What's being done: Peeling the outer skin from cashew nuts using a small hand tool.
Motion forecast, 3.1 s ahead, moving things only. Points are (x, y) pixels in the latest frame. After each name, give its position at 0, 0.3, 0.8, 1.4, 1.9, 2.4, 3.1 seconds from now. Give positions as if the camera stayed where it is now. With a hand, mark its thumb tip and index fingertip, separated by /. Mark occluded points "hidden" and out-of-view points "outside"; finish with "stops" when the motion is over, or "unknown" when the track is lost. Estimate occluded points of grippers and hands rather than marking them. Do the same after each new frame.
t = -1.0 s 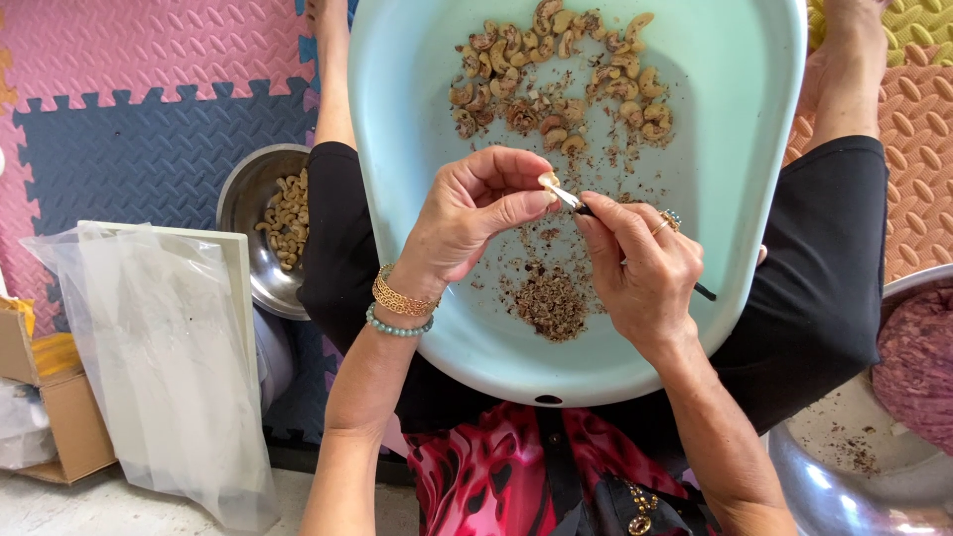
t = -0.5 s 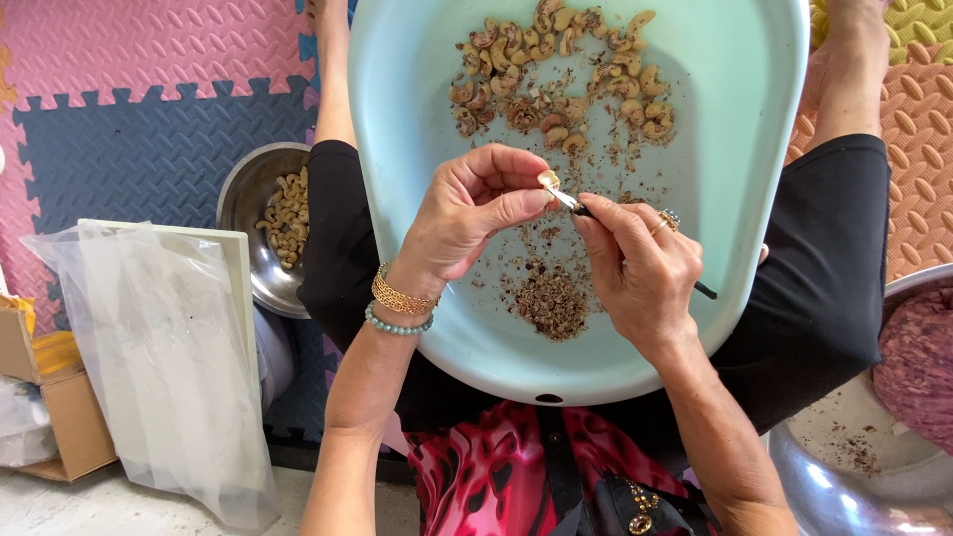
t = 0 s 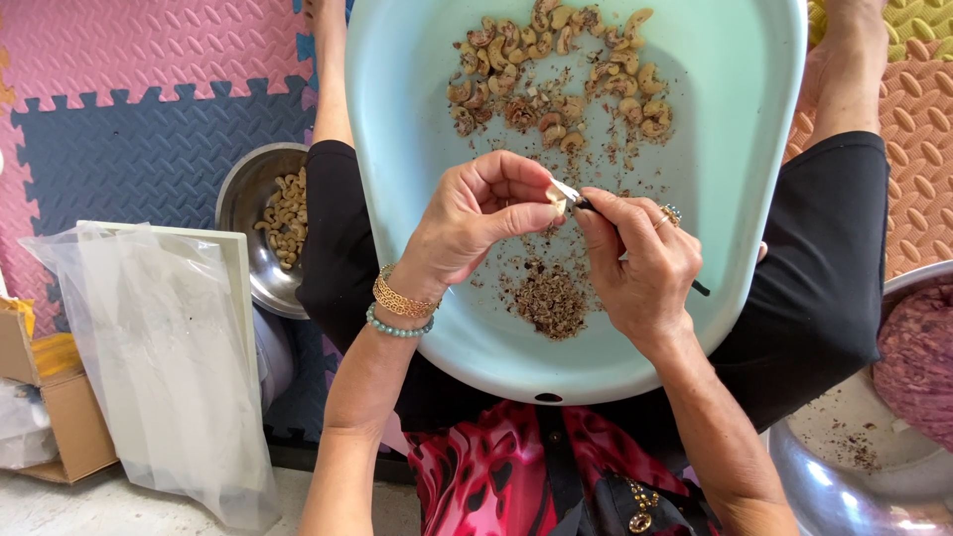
small black-handled peeling knife: (585, 204) (607, 203) (602, 195) (714, 169) (724, 164) (670, 170) (624, 199)
pale cashew nut: (555, 197) (547, 190) (546, 188) (231, 219) hidden hidden hidden
cashew nut with skin patches: hidden hidden hidden hidden hidden (611, 185) (588, 198)
left hand: (553, 211)/(548, 177) (547, 203)/(550, 171) (548, 211)/(552, 164) (245, 222)/(225, 201) (589, 217)/(609, 224) (606, 186)/(621, 168) (574, 214)/(580, 190)
right hand: (587, 203)/(586, 195) (605, 201)/(599, 195) (610, 197)/(597, 190) (723, 177)/(695, 170) (731, 172)/(703, 165) (675, 180)/(659, 170) (598, 199)/(610, 182)

